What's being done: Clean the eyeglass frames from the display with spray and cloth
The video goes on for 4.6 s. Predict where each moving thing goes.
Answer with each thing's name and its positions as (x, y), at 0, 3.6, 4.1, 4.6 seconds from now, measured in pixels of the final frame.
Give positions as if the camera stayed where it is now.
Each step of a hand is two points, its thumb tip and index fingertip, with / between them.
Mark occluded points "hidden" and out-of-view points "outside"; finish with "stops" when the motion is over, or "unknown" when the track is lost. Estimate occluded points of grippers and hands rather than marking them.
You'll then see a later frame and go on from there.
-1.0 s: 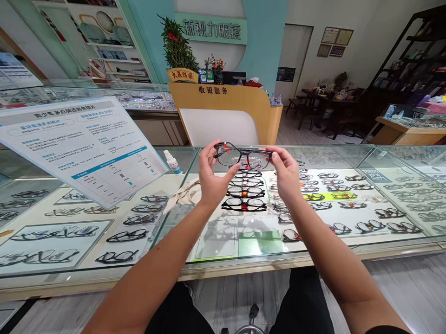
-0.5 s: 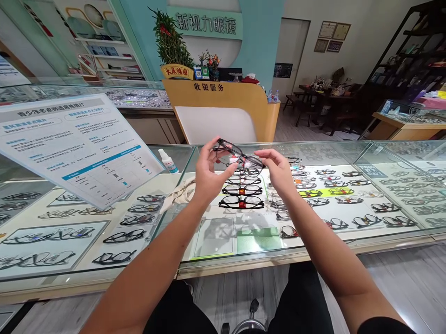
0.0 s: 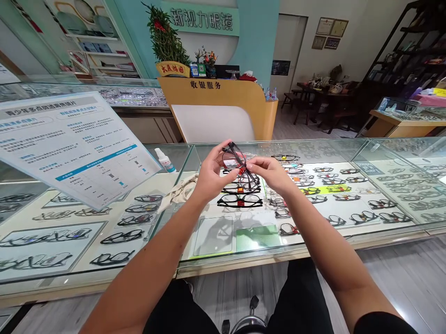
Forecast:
clear eyeglasses with orange tag: hidden (310, 148) (247, 83) (244, 93)
left hand: (242, 170)/(233, 140) (299, 151)/(294, 153) (249, 86)/(242, 98) (250, 93)/(240, 105)
right hand: (244, 165)/(242, 170) (189, 263)/(189, 257) (243, 125)/(253, 137) (251, 100)/(260, 117)

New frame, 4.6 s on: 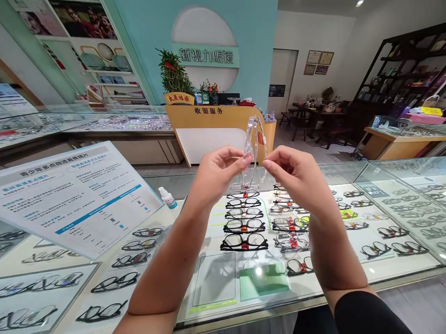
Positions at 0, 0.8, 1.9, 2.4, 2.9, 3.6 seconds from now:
clear eyeglasses with orange tag: (252, 153) (247, 151) (250, 157) (258, 151) (256, 148) (227, 169)
small white spray bottle: (167, 198) (167, 198) (167, 198) (167, 194) (206, 157) (203, 171)
left hand: (259, 157)/(248, 159) (253, 156)/(245, 161) (207, 164)/(209, 160) (178, 187)/(174, 187) (200, 138)/(217, 166) (212, 152)/(218, 178)
right hand: (260, 162)/(268, 173) (274, 158)/(280, 120) (243, 176)/(238, 166) (257, 172)/(245, 167) (252, 157)/(243, 160) (226, 171)/(217, 183)

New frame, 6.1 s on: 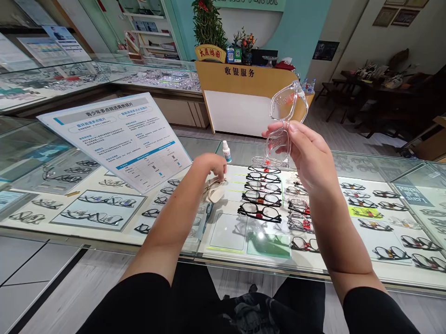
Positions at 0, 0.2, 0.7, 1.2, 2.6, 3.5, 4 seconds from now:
beige cleaning cloth: (215, 189) (216, 186) hidden (248, 148) (262, 151) (261, 147) (260, 147)
left hand: (221, 184)/(224, 174) (224, 181)/(225, 175) (237, 136)/(234, 137) (254, 121)/(254, 133) (283, 145)/(276, 140) (284, 139)/(274, 133) (275, 135)/(266, 139)
right hand: (288, 118)/(265, 130) (289, 118)/(267, 130) (280, 126)/(263, 133) (285, 123)/(267, 127) (282, 122)/(263, 123) (276, 126)/(259, 126) (270, 133)/(249, 132)

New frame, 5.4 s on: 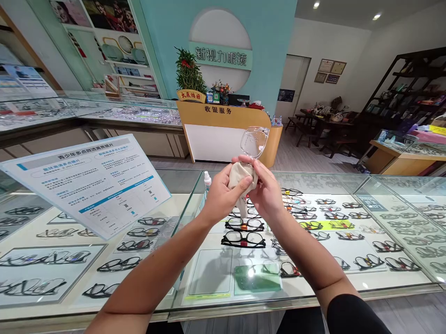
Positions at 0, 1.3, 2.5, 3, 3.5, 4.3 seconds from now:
clear eyeglasses with orange tag: (252, 156) (248, 159) (234, 175) stops
beige cleaning cloth: (240, 181) (235, 189) (228, 186) stops
left hand: (257, 175)/(250, 168) (240, 163)/(244, 171) (233, 168)/(233, 166) (241, 170)/(234, 169) (228, 158)/(225, 173) (241, 170)/(228, 170)
right hand: (252, 160)/(240, 158) (244, 164)/(233, 161) (240, 173)/(232, 186) (232, 180)/(226, 195) (233, 181)/(229, 198) (236, 179)/(228, 198)

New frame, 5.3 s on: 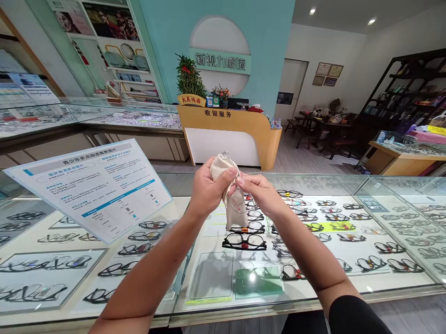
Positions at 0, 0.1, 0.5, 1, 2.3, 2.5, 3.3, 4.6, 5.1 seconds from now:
clear eyeglasses with orange tag: (233, 178) (232, 179) (239, 172) (246, 165) (248, 186) (247, 187) (241, 157) stops
beige cleaning cloth: (230, 188) (228, 189) (230, 184) (219, 178) (199, 231) stops
left hand: (240, 168)/(233, 171) (233, 161)/(230, 172) (223, 155)/(228, 166) (211, 149)/(210, 162) (243, 201)/(239, 163) (243, 202)/(236, 175) (230, 169)/(214, 145) (234, 165)/(210, 145) (236, 167)/(213, 147)
right hand: (236, 178)/(230, 199) (233, 180)/(228, 201) (244, 167)/(237, 187) (253, 162)/(244, 181) (255, 185)/(254, 203) (252, 187)/(253, 207) (256, 172)/(266, 147) (257, 168)/(259, 149) (258, 168)/(261, 149)

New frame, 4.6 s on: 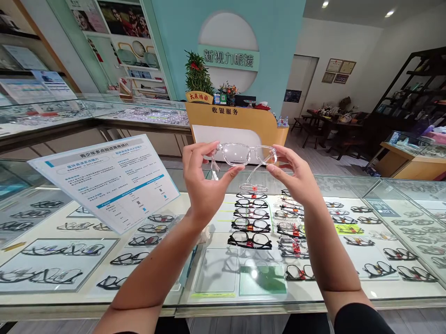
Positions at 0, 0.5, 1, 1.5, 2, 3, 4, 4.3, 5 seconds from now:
clear eyeglasses with orange tag: (248, 154) (251, 154) (252, 149) (252, 148) (250, 149) (246, 150) (251, 155) (251, 156) (256, 172)
left hand: (243, 163)/(220, 142) (245, 165)/(223, 143) (240, 161)/(223, 139) (241, 164)/(219, 137) (242, 164)/(219, 136) (243, 168)/(211, 139) (244, 175)/(216, 140) (246, 174)/(219, 138) (259, 186)/(246, 147)
right hand: (266, 166)/(269, 147) (267, 167)/(270, 147) (268, 162)/(279, 140) (268, 163)/(282, 135) (267, 163)/(279, 136) (271, 159)/(275, 140) (287, 154)/(279, 150) (285, 153)/(277, 150) (265, 171)/(263, 173)

